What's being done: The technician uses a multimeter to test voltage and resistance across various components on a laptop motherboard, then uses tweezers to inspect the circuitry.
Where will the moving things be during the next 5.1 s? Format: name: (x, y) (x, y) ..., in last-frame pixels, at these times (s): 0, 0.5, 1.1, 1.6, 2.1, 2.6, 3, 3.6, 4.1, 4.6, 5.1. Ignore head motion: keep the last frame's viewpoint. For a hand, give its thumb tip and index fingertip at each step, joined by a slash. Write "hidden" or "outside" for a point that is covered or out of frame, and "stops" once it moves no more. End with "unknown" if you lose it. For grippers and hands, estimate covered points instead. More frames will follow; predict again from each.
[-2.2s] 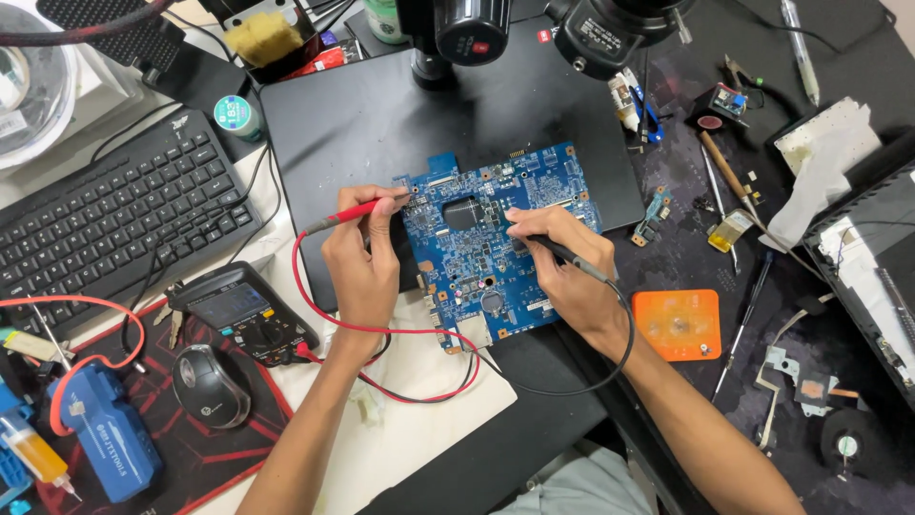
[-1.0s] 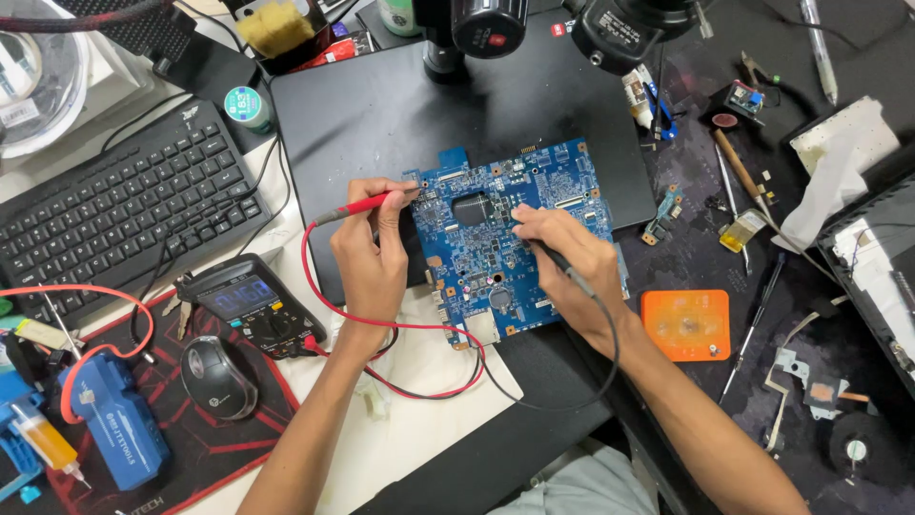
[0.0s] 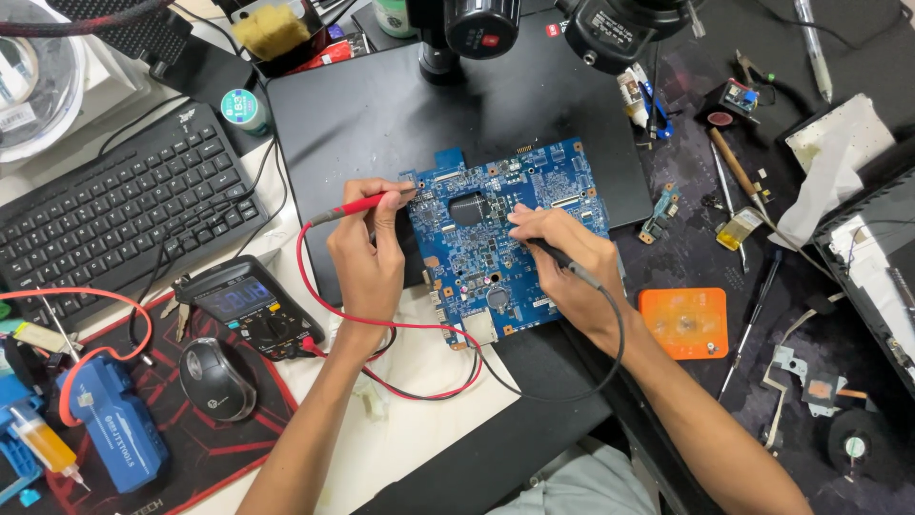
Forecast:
black multimeter probe: (556, 255) (563, 249) (544, 282) (576, 227) (570, 240) (567, 246) (566, 247) (548, 268) (545, 272) (545, 279) (536, 302)
right hand: (526, 240)/(520, 231) (528, 237)/(524, 230) (527, 256)/(515, 240) (526, 229)/(534, 225) (523, 244)/(529, 238) (521, 244)/(524, 242) (519, 245)/(524, 243) (502, 278)/(509, 271) (500, 281)/(506, 274) (497, 290)/(504, 281) (498, 300)/(497, 293)

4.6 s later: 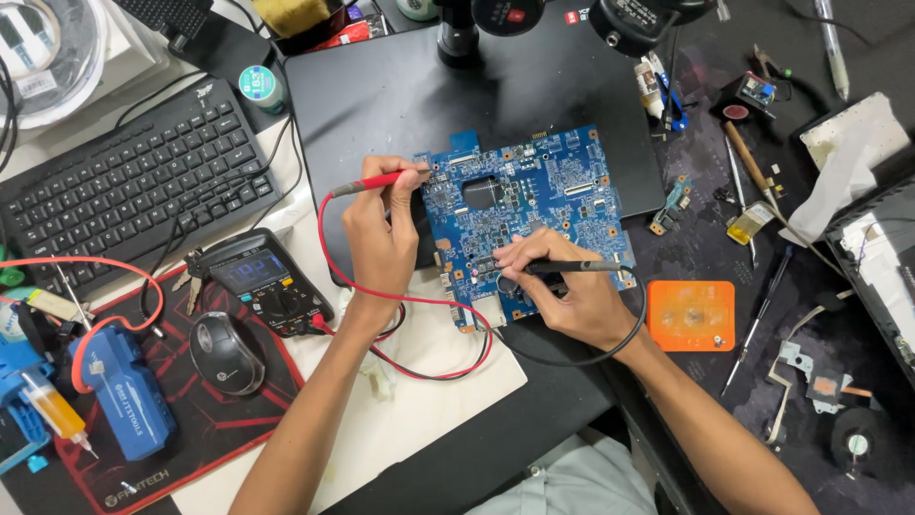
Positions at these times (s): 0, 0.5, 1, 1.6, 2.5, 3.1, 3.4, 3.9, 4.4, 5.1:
red multimeter probe: (380, 180) (383, 176) (383, 166) (383, 164) (382, 163) (383, 163) (383, 162) (379, 160) stops
black multimeter probe: (559, 266) (549, 289) (544, 310) (544, 296) (546, 288) (547, 288) (550, 286) (544, 285) (545, 285) (619, 271)
left hand: (409, 169)/(413, 174) (410, 164)/(413, 169) (410, 154)/(412, 160) stops
right hand: (510, 276)/(517, 267) (511, 286)/(510, 278) (515, 295)/(503, 288) (513, 288)/(503, 281) (507, 284)/(505, 275) (508, 283)/(506, 274) (508, 281)/(509, 271) (508, 279)/(504, 270) (509, 279)/(503, 269) (563, 259)/(567, 258)

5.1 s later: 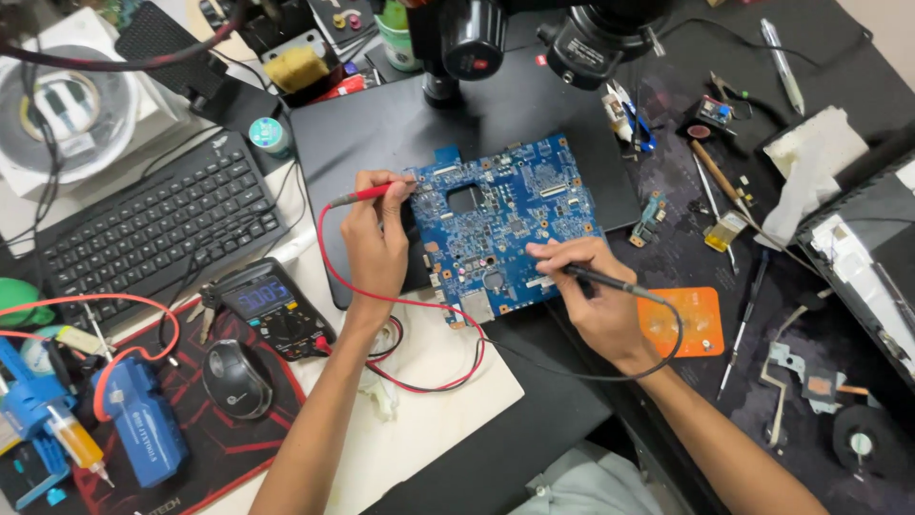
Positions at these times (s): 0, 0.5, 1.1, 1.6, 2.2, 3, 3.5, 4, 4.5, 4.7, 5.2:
red multimeter probe: (372, 192) (372, 191) (374, 191) (373, 194) (375, 185) (380, 221) (379, 198) (374, 283) (378, 294) stops
black multimeter probe: (595, 276) (643, 264) (624, 245) (618, 240) (619, 245) (647, 250) (641, 226) (611, 227) (555, 229) stops
left hand: (399, 183)/(403, 186) (399, 179)/(402, 182) (400, 180)/(403, 183) (397, 182)/(401, 186) (400, 176)/(401, 180) (405, 207)/(420, 208) (405, 186)/(421, 188) (394, 269)/(401, 259) (403, 276)/(401, 272) (404, 279)/(404, 278) (406, 279)/(410, 272)
right hand: (544, 270)/(546, 268) (590, 252)/(602, 250) (575, 233)/(583, 234) (571, 233)/(579, 232) (571, 235)/(582, 235) (590, 229)/(607, 226) (592, 206)/(607, 205) (558, 215)/(571, 210) (504, 229)/(516, 219) stops

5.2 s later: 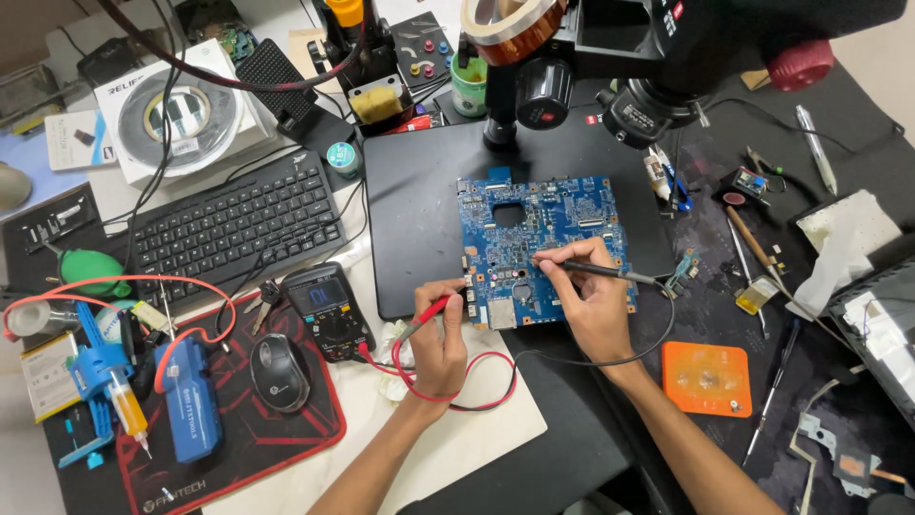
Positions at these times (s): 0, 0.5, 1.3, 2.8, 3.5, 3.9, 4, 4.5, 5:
red multimeter probe: (430, 310) (435, 318) (439, 316) (439, 317) (440, 317) (439, 318) (438, 317) (435, 316) (448, 317)
black multimeter probe: (593, 269) (592, 276) (581, 294) (560, 293) (531, 330) (533, 323) (535, 323) (539, 317) (608, 307)
left hand: (453, 300)/(457, 295) (453, 304)/(459, 296) (458, 300)/(463, 293) (457, 300)/(464, 291) (457, 301)/(463, 296) (457, 301)/(462, 300) (457, 302)/(462, 299) (455, 298)/(457, 292) (462, 297)/(471, 280)
right hand: (546, 266)/(556, 259) (546, 273)/(555, 267) (541, 300)/(549, 293) (522, 295)/(526, 286) (518, 321)/(511, 303) (518, 314)/(511, 300) (517, 312)/(511, 300) (514, 305)/(515, 298) (582, 287)/(591, 274)

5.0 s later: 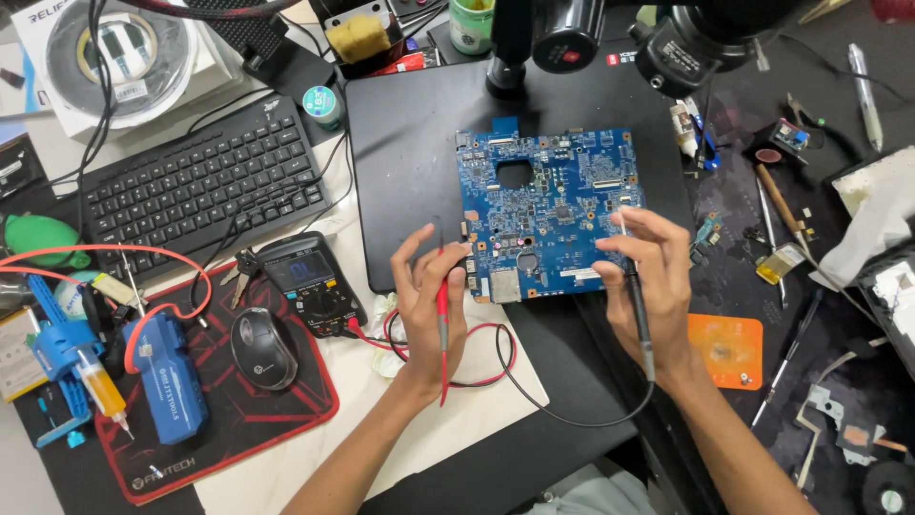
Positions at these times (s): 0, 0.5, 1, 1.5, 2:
blue laptop motherboard: (550, 212) (550, 212) (550, 212) (559, 220) (586, 232)
red multimeter probe: (442, 298) (447, 292) (473, 331) stops
black multimeter probe: (636, 298) (694, 319) (691, 359) stops
left hand: (457, 270)/(467, 251) (415, 303)/(451, 258) (458, 243)/(456, 207) (492, 227)/(493, 179) (503, 250)/(479, 144)
right hand: (596, 259)/(607, 245) (706, 300)/(680, 266) (641, 223)/(644, 196) (642, 204)/(650, 177) (672, 210)/(675, 178)

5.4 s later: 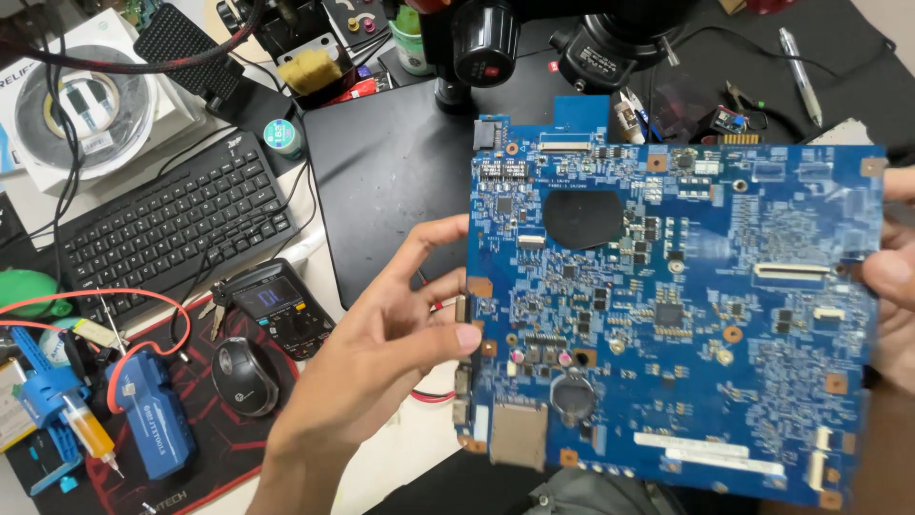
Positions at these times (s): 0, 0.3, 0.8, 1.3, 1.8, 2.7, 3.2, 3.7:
blue laptop motherboard: (666, 308) (622, 273) (609, 277) (601, 276) (606, 275) (600, 274) stops
left hand: (476, 337)/(480, 225) (512, 303)/(472, 192) (519, 316)/(472, 199) (513, 311)/(467, 198) stops
right hand: (855, 247)/(836, 195) (798, 242)/(792, 192) (770, 246)/(762, 191) (756, 247)/(749, 193) (763, 244)/(758, 191) (756, 252)/(758, 189) (747, 251)/(755, 191) (746, 247)/(742, 190)

